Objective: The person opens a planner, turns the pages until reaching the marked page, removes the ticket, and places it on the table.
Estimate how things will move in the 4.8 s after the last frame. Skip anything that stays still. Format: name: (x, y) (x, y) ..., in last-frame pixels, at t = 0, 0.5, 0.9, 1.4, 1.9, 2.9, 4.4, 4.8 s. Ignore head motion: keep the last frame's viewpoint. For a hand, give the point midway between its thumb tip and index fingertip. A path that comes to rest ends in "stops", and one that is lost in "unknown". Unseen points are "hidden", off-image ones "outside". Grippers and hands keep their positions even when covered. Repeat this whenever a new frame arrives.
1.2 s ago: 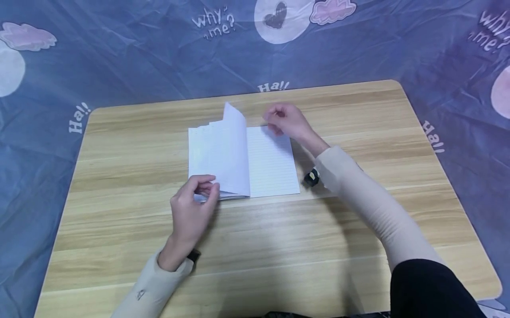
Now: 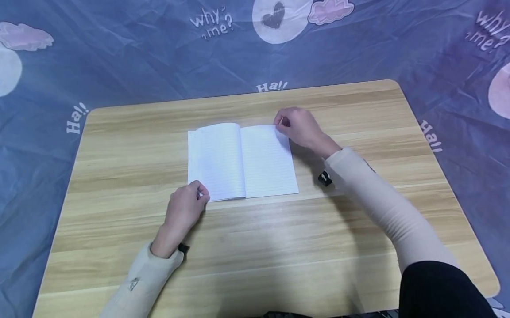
left hand: (209, 197) (210, 196) (235, 181) (253, 178) (221, 178) (208, 196) (263, 180) (235, 182)
right hand: (281, 125) (262, 119) (252, 109) (254, 104) (268, 113) (285, 124) (262, 106) (270, 111)

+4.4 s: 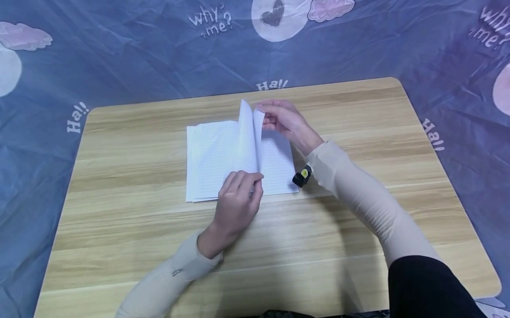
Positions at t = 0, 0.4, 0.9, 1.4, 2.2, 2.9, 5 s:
left hand: (261, 179) (234, 181) (204, 183) unknown
right hand: (261, 105) (270, 110) (287, 124) (286, 125) (284, 121) (261, 107) (286, 126)

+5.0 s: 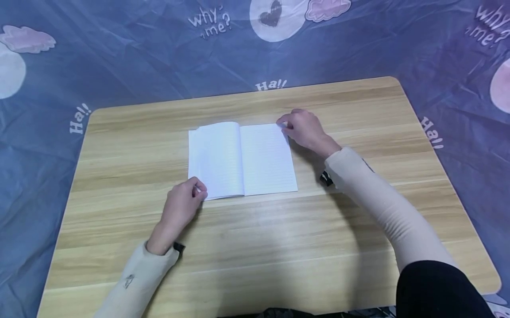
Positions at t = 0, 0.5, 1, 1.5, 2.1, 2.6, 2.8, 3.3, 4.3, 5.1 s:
pink paper ticket: hidden hidden hidden (272, 157) (272, 157) (272, 157) (272, 157) (272, 157) (279, 152) (323, 152)
left hand: (207, 193) (207, 194) (207, 195) (210, 194) (228, 177) (241, 172) (231, 172) (206, 183) (199, 186) (203, 186)
right hand: (285, 125) (285, 123) (277, 118) (264, 113) (252, 104) (255, 102) (255, 102) (272, 129) (296, 147) (344, 150)

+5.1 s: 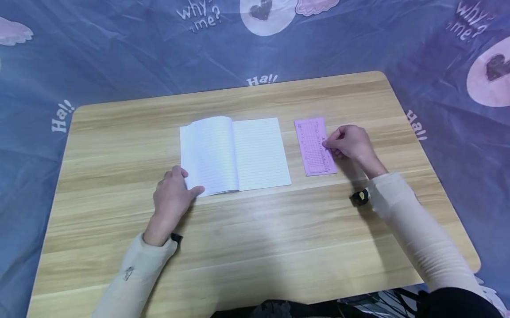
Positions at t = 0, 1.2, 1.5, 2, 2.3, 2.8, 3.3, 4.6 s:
white lined notebook: (235, 155) (235, 155) (235, 155) (233, 158) (232, 158) (232, 158) (236, 153) (263, 165)
left hand: (196, 183) (191, 123) (190, 127) (192, 133) (191, 131) (187, 123) (198, 100) (277, 115)
right hand: (334, 144) (278, 171) (278, 173) (278, 173) (278, 172) (278, 173) (278, 173) (286, 157)

